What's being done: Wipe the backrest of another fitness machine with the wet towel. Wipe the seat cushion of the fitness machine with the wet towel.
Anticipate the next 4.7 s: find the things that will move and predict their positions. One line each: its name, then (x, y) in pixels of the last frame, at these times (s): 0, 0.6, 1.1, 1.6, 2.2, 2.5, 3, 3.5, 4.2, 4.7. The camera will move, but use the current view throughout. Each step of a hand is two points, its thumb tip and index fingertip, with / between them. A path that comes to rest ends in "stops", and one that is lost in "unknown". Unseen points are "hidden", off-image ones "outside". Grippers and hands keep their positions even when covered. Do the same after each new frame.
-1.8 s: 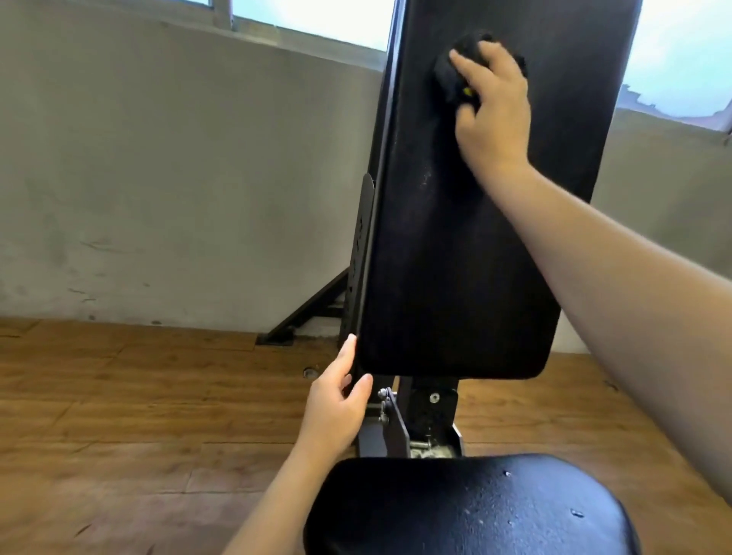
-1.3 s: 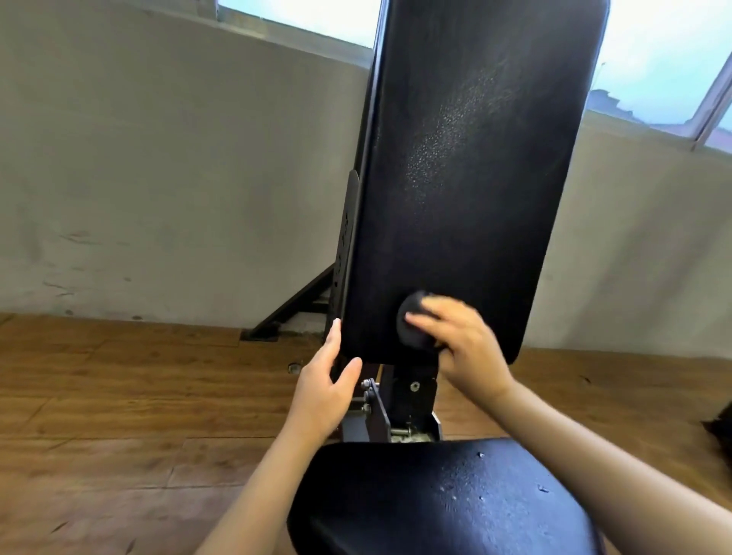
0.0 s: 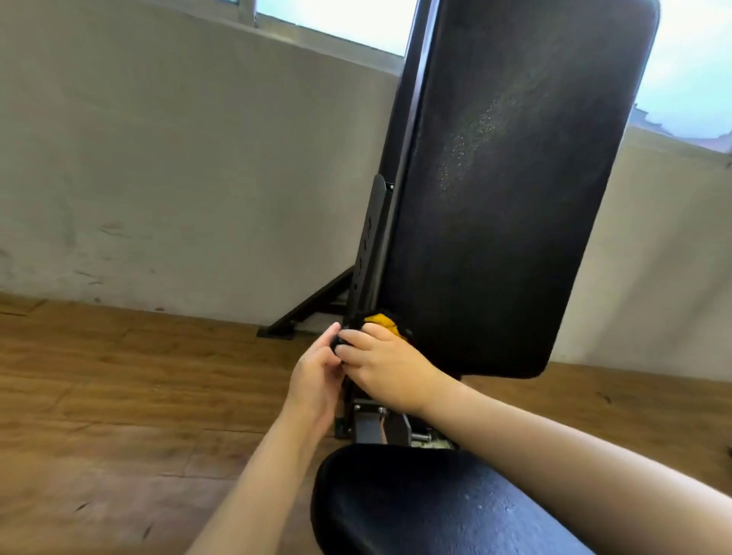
dark gray and yellow towel: (377, 327) (555, 407) (434, 396) (491, 407) (347, 467) (341, 432) (358, 443) (348, 477) (360, 469) (367, 464)
left hand: (336, 359)/(341, 324) (355, 375)/(362, 338) (350, 392)/(361, 357) (335, 451)/(343, 421) (365, 524)/(346, 447) (361, 518)/(335, 428) (347, 534)/(323, 430) (357, 554)/(331, 441) (359, 509)/(329, 423) (351, 543)/(338, 437)
right hand: (353, 375)/(348, 372) (564, 398)/(551, 379) (448, 390)/(443, 374) (492, 387)/(482, 388) (344, 477)/(341, 466) (349, 436)/(342, 433) (361, 459)/(338, 440) (357, 486)/(334, 469) (355, 479)/(338, 446) (376, 468)/(352, 461)

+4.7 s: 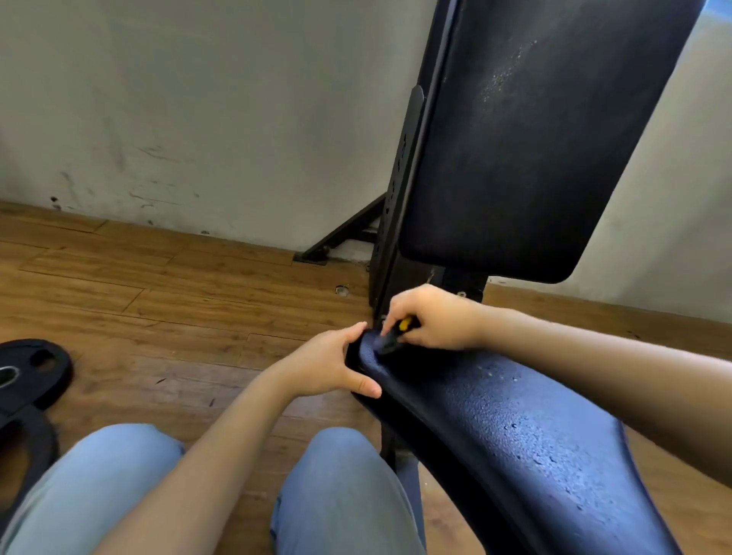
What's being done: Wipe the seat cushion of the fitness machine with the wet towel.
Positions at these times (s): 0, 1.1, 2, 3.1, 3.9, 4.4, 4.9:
dark gray and yellow towel: (393, 335) (381, 313) (432, 403) (413, 370) (428, 349) (457, 403) (477, 442)
right hand: (401, 339)/(380, 333) (387, 317)/(374, 318) (451, 409)/(424, 414) (419, 374)/(403, 369) (432, 353)/(416, 349) (463, 406)/(462, 413) (493, 448)/(465, 446)

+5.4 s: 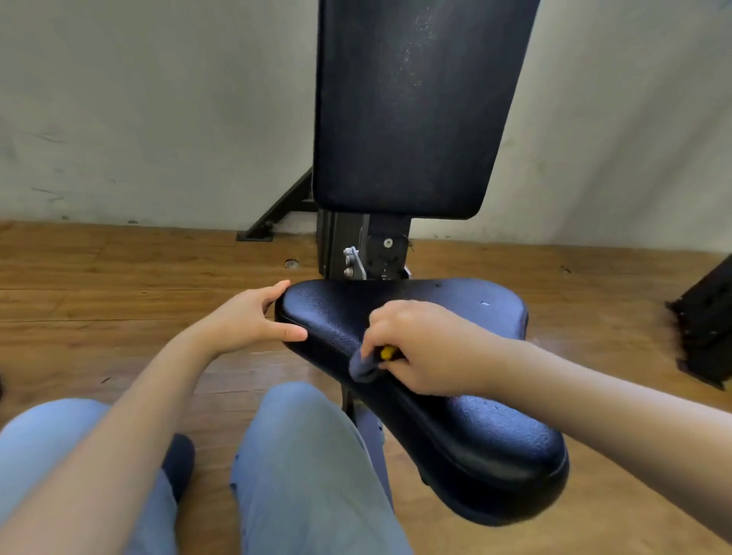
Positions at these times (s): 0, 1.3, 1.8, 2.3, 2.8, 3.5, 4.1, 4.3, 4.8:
dark gray and yellow towel: (369, 363) (355, 314) (384, 273) (418, 272) (443, 276) (447, 283) (446, 288) (473, 287) (514, 288)
left hand: (307, 338)/(292, 277) (305, 336)/(291, 278) (313, 337)/(292, 275) (308, 335)/(291, 275) (304, 337)/(292, 277) (312, 332)/(311, 273) (310, 324)/(320, 284) stops
right hand: (379, 356)/(360, 360) (361, 312)/(344, 308) (394, 274)/(382, 275) (417, 276)/(422, 278) (447, 282)/(463, 279) (455, 288)/(445, 283) (452, 287)/(439, 282) (483, 289)/(467, 285) (521, 288)/(511, 293)

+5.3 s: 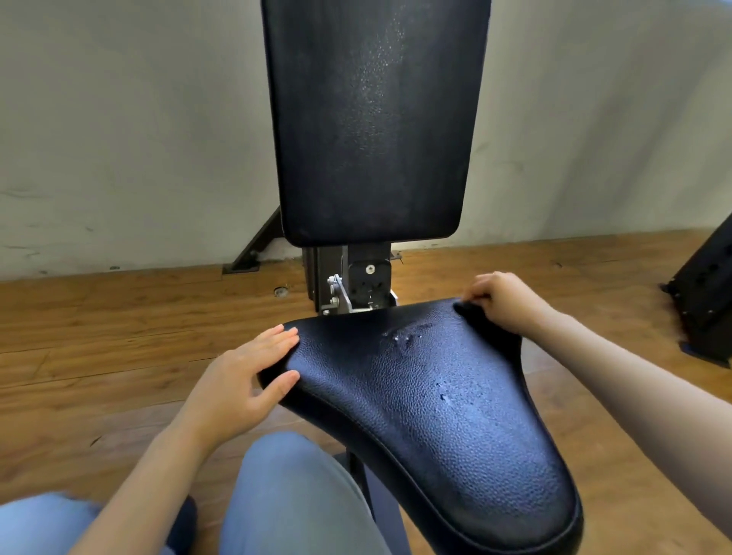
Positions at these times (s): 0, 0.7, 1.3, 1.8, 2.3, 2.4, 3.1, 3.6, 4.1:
dark gray and yellow towel: (469, 307) (470, 300) (481, 301) (497, 326) (498, 363) (510, 393) (513, 497) (476, 519) (495, 483)
right hand: (475, 301)/(462, 307) (471, 292)/(471, 299) (489, 296)/(475, 297) (507, 320)/(490, 321) (508, 360)/(489, 362) (519, 391)/(501, 395) (515, 478)/(479, 510) (493, 500)/(457, 540) (512, 466)/(473, 495)

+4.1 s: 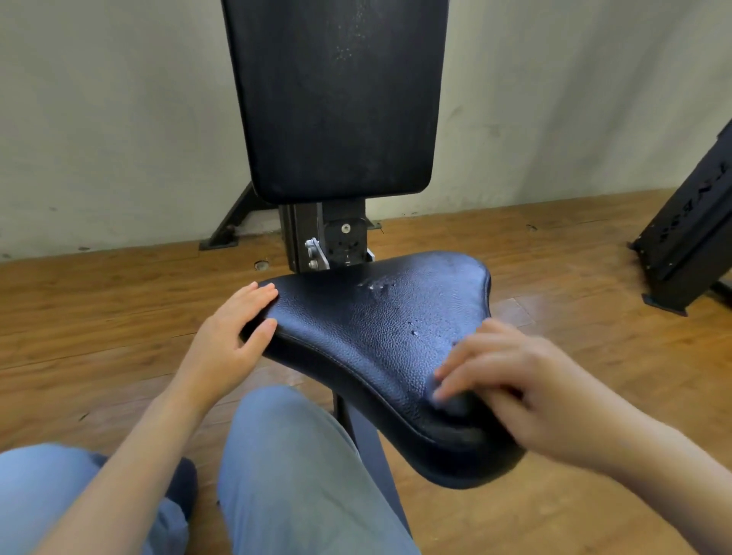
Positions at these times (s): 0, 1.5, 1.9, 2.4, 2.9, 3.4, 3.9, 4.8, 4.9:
dark gray and yellow towel: (457, 397) (442, 324) (427, 336) (409, 313) (400, 346) (388, 336) (375, 324) (335, 314) (365, 313)
right hand: (473, 382)/(437, 407) (453, 314)/(420, 316) (420, 337)/(400, 317) (408, 313)/(401, 315) (399, 348)/(392, 356) (390, 342)/(382, 346) (376, 329)/(369, 335) (345, 313)/(333, 318) (369, 315)/(362, 319)

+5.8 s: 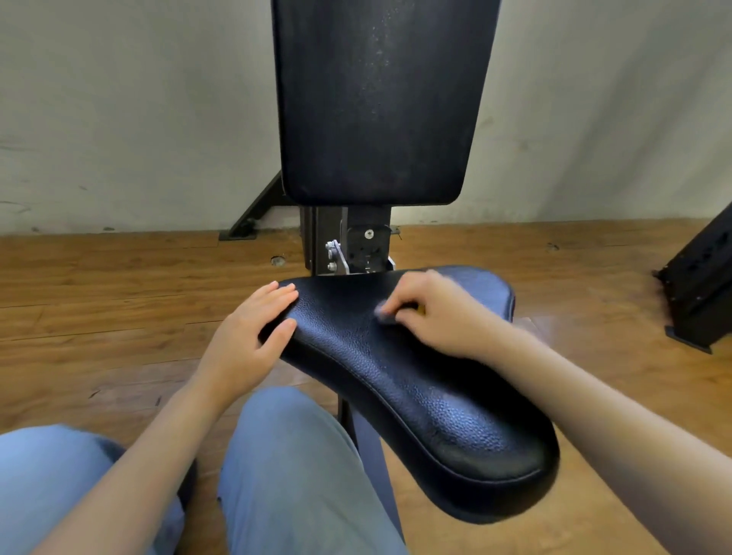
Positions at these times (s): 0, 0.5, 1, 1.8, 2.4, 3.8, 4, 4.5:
dark gray and yellow towel: (389, 314) (392, 307) (423, 279) (345, 327) (334, 279) (415, 358) (454, 282) (445, 348)
left hand: (289, 319)/(299, 285) (291, 319)/(298, 284) (294, 318)/(300, 287) (293, 318)/(265, 267) (303, 328)/(252, 266) (301, 328)/(264, 269) (293, 328)/(265, 268) (292, 315)/(268, 268)
right hand: (399, 310)/(381, 312) (395, 306)/(380, 305) (427, 276)/(412, 274) (364, 318)/(333, 316) (349, 277)/(325, 276) (429, 362)/(385, 369) (466, 283)/(436, 275) (459, 344)/(424, 347)

